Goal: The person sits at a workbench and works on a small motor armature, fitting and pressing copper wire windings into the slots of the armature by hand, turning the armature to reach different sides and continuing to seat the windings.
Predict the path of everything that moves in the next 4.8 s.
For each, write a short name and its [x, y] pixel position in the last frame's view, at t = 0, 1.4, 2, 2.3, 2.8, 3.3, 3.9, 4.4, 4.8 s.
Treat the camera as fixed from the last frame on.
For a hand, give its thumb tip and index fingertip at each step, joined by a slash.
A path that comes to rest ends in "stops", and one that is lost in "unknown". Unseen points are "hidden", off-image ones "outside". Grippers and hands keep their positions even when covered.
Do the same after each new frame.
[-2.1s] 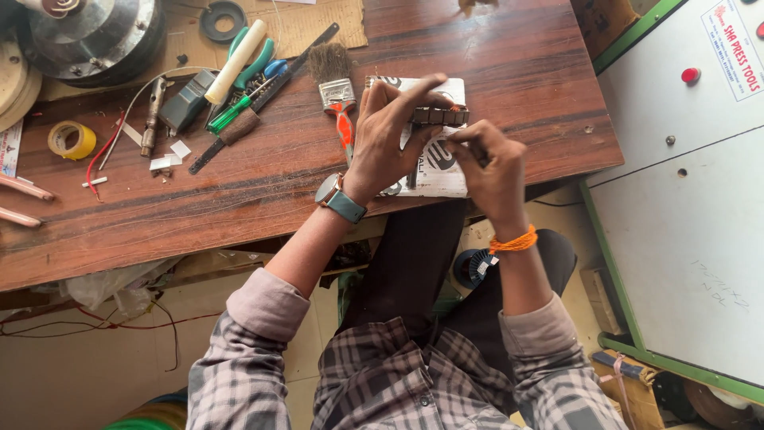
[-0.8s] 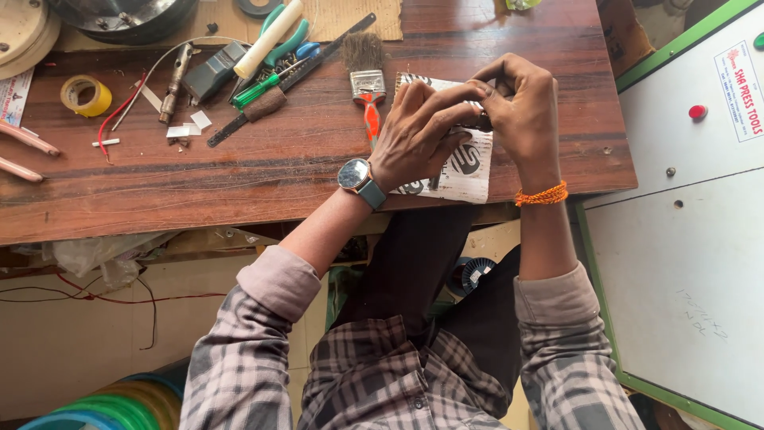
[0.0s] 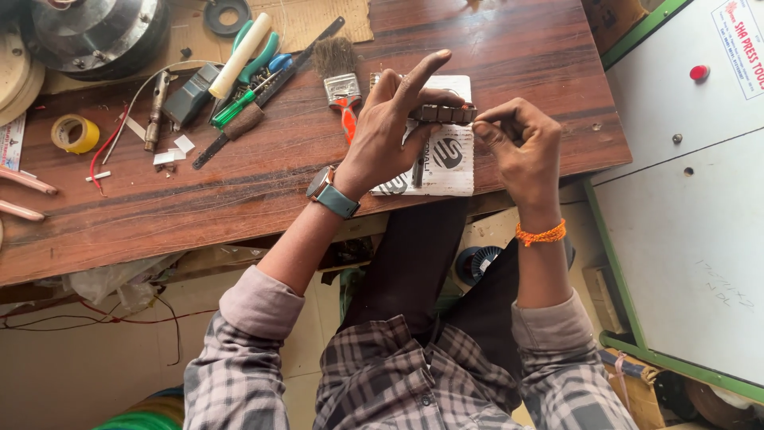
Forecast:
round motor armature with copper windings: [434, 113] [436, 111] [437, 114] [432, 113] [436, 114] [434, 112] [434, 119] [434, 138] [433, 145]
left hand: [444, 128]/[443, 55] [451, 126]/[442, 87] [447, 131]/[443, 63] [445, 129]/[440, 79] [441, 128]/[438, 122] [445, 124]/[454, 99] [444, 136]/[440, 107] [446, 181]/[438, 163] [449, 189]/[443, 171]
right hand: [474, 124]/[479, 123] [459, 68]/[463, 65] [486, 135]/[494, 132] [449, 165]/[452, 163] [462, 160]/[467, 161] [450, 79]/[457, 81] [483, 126]/[492, 131] [462, 218]/[458, 212] [469, 192]/[465, 197]

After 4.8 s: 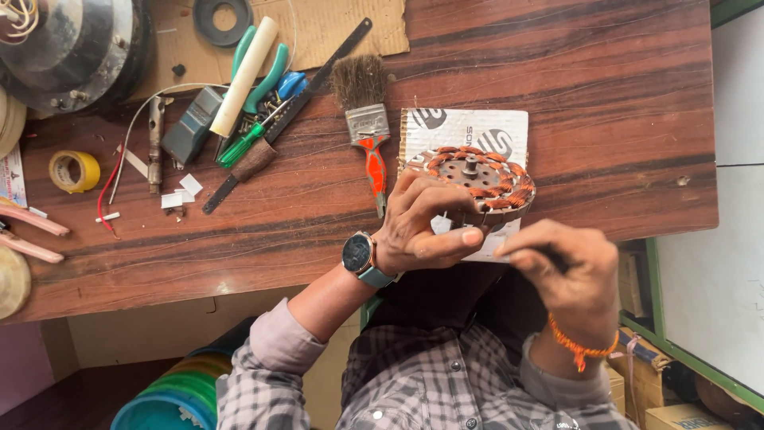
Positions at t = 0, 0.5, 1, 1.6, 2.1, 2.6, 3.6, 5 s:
round motor armature with copper windings: [473, 186] [477, 176] [479, 168] [469, 168] [470, 167] [471, 164] [465, 155] [481, 152]
left hand: [485, 228]/[482, 238] [500, 214]/[505, 202] [500, 213]/[511, 182] [480, 198]/[472, 170] [480, 196]/[487, 172] [490, 204]/[494, 176] [472, 175]/[467, 175] [487, 175]/[495, 171]
right hand: [509, 257]/[503, 246] [516, 209]/[504, 197] [547, 151]/[526, 150] [532, 204]/[521, 196] [494, 203]/[499, 191] [475, 226]/[474, 217] [483, 227]/[485, 218] [520, 103]/[525, 104]

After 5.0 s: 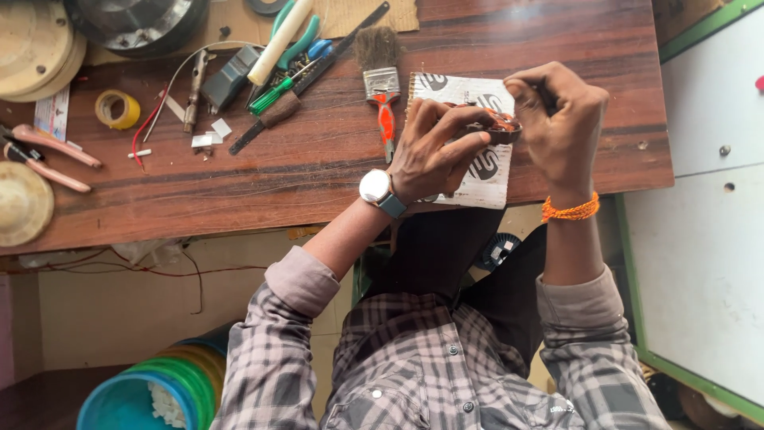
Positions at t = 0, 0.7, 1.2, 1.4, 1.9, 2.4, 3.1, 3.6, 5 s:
left hand: [479, 149]/[487, 137] [473, 162]/[466, 111] [470, 151]/[470, 107] [469, 149]/[478, 121] [473, 151]/[481, 126] [464, 138]/[460, 130] [472, 139]/[472, 122] [480, 143]/[485, 121] [459, 146]/[488, 115]
right hand: [508, 77]/[512, 82] [521, 111]/[521, 114] [484, 156]/[487, 151] [493, 150]/[493, 150] [471, 163]/[475, 156] [481, 186]/[485, 184] [498, 66]/[500, 74] [495, 74]/[495, 80] [476, 177]/[475, 169]

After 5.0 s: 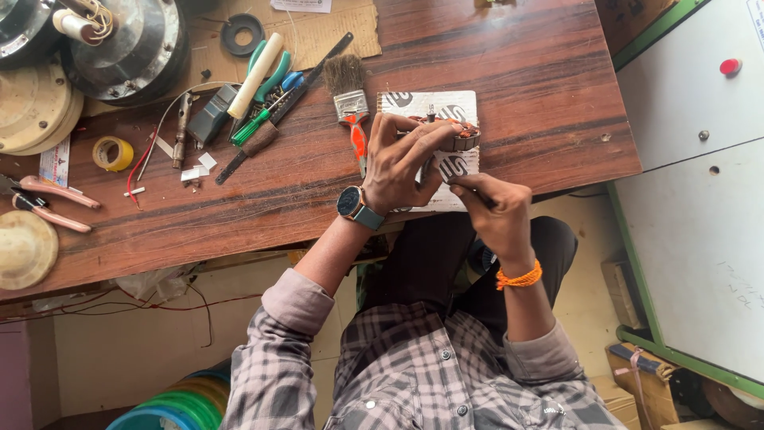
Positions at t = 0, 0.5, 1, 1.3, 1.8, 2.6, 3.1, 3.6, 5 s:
left hand: [435, 156]/[455, 124] [438, 150]/[439, 128] [442, 149]/[439, 119] [447, 152]/[445, 116] [462, 163]/[443, 107] [448, 151]/[441, 145] [445, 150]/[446, 132] [461, 162]/[451, 112] [445, 149]/[435, 152]
right hand: [456, 184]/[454, 177] [463, 196]/[463, 189] [459, 103]/[462, 108] [449, 70]/[454, 77] [508, 142]/[512, 141] [466, 191]/[471, 187] [461, 102]/[468, 107] [481, 115]/[487, 114] [475, 188]/[483, 189]

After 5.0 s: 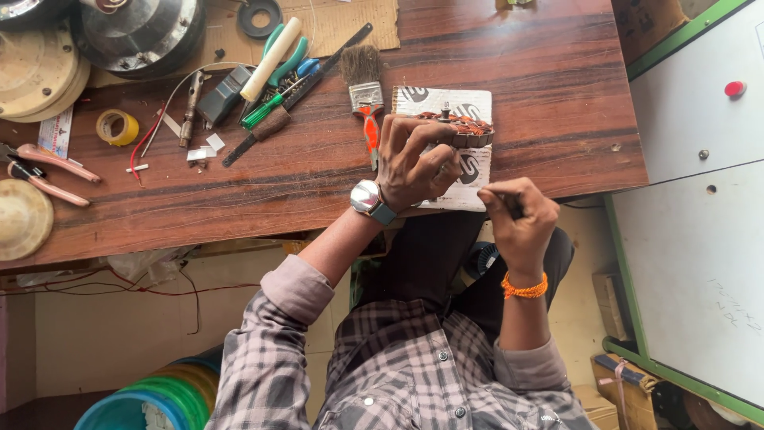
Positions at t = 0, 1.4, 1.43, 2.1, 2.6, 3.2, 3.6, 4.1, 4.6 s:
left hand: [455, 148]/[446, 151] [473, 158]/[475, 134] [473, 158]/[475, 134] [457, 150]/[459, 147] [463, 146]/[468, 138] [480, 144]/[487, 119] [470, 146]/[479, 127] [472, 145]/[473, 135] [469, 137]/[464, 122]
right hand: [481, 189]/[489, 191] [485, 165]/[489, 160] [480, 165]/[483, 160] [478, 187]/[480, 185] [478, 91]/[481, 95] [510, 119]/[514, 114] [476, 150]/[481, 146] [473, 188]/[475, 186] [485, 89]/[489, 90]

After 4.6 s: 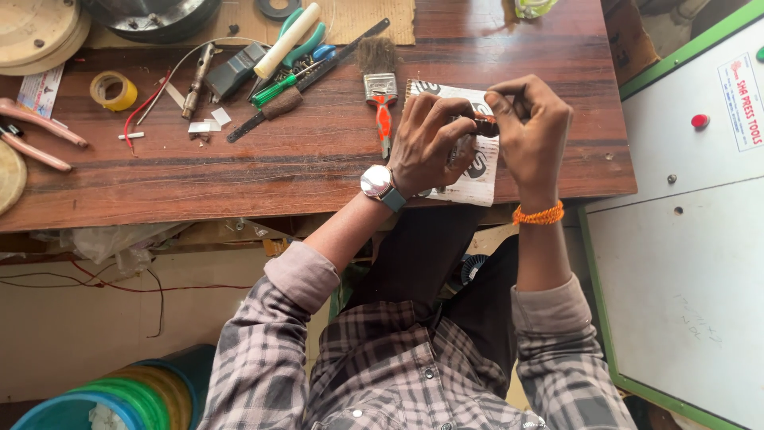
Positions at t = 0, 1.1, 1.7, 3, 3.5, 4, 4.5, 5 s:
left hand: [473, 138]/[472, 121] [493, 148]/[494, 100] [495, 147]/[507, 119] [480, 143]/[502, 126] [490, 152]/[513, 135] [464, 141]/[467, 135] [473, 139]/[478, 125] [482, 149]/[494, 118]
right hand: [490, 93]/[494, 96] [521, 116]/[522, 111] [498, 156]/[501, 149] [493, 151]/[492, 144] [502, 176]/[496, 165] [496, 185]/[497, 177] [489, 87]/[491, 94] [489, 85]/[489, 87]

